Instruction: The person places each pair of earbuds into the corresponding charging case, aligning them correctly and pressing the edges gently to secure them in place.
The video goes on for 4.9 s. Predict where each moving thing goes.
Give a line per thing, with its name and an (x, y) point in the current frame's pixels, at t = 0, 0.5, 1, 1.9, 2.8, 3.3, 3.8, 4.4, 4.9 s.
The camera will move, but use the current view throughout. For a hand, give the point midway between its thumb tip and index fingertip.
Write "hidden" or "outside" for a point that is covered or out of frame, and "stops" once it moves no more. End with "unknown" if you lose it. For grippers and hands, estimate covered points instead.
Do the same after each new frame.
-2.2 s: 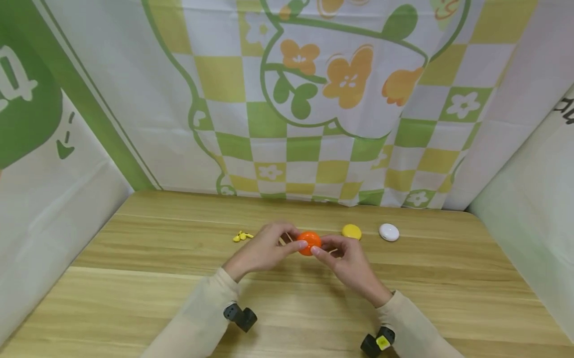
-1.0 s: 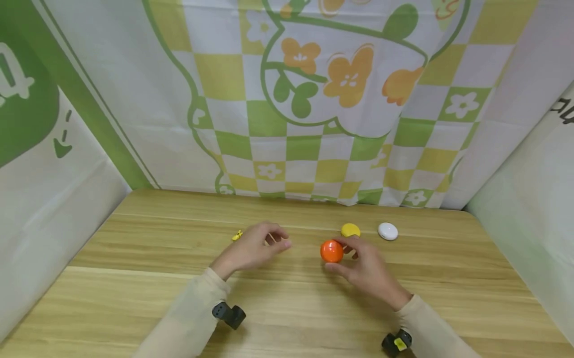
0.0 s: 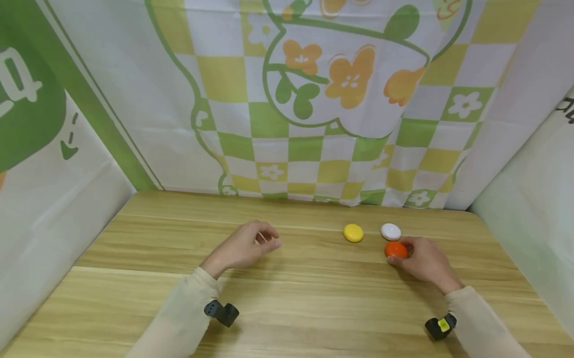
yellow charging case: (353, 233) (353, 233) (353, 233) (352, 232) (318, 250) (312, 249) (313, 238) (313, 241) (313, 243)
left hand: (272, 240) (269, 239) (263, 238) (267, 240) (301, 250) (299, 250) (300, 237) stops
right hand: (382, 248) (378, 243) (349, 230) (340, 234) (307, 252) (302, 251) (306, 244) (305, 247) (305, 251)

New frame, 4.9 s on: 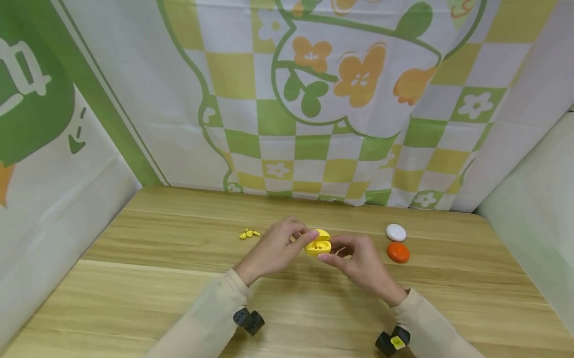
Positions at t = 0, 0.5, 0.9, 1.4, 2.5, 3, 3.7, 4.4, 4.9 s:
yellow earbud: (243, 235) (243, 235) (244, 232) (246, 229) (262, 214) (269, 217) (286, 219) (310, 229) (310, 235)
left hand: (308, 237) (289, 229) (248, 222) (238, 233) (253, 217) (270, 219) (282, 220) (310, 230) (314, 239)

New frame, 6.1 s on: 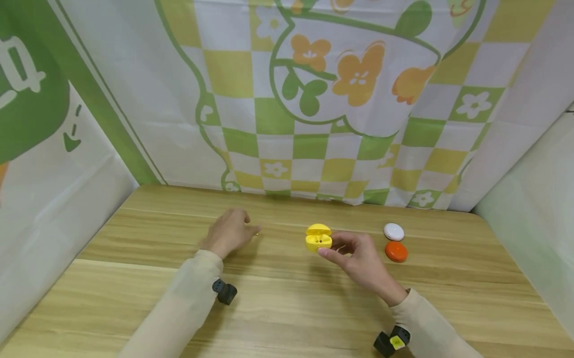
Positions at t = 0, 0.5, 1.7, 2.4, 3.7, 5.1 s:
yellow earbud: hidden hidden (274, 220) (311, 223) (326, 232) hidden
left hand: (248, 225) (246, 229) (270, 224) (306, 228) (300, 224) (308, 236)

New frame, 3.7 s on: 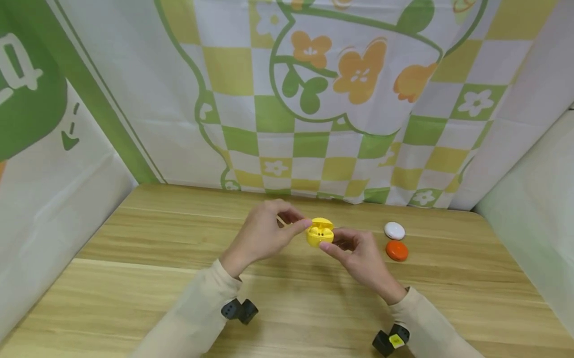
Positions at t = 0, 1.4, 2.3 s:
yellow charging case: (320, 233) (318, 236) (363, 263)
left hand: (301, 223) (308, 235) (278, 229)
right hand: (311, 240) (310, 238) (348, 261)

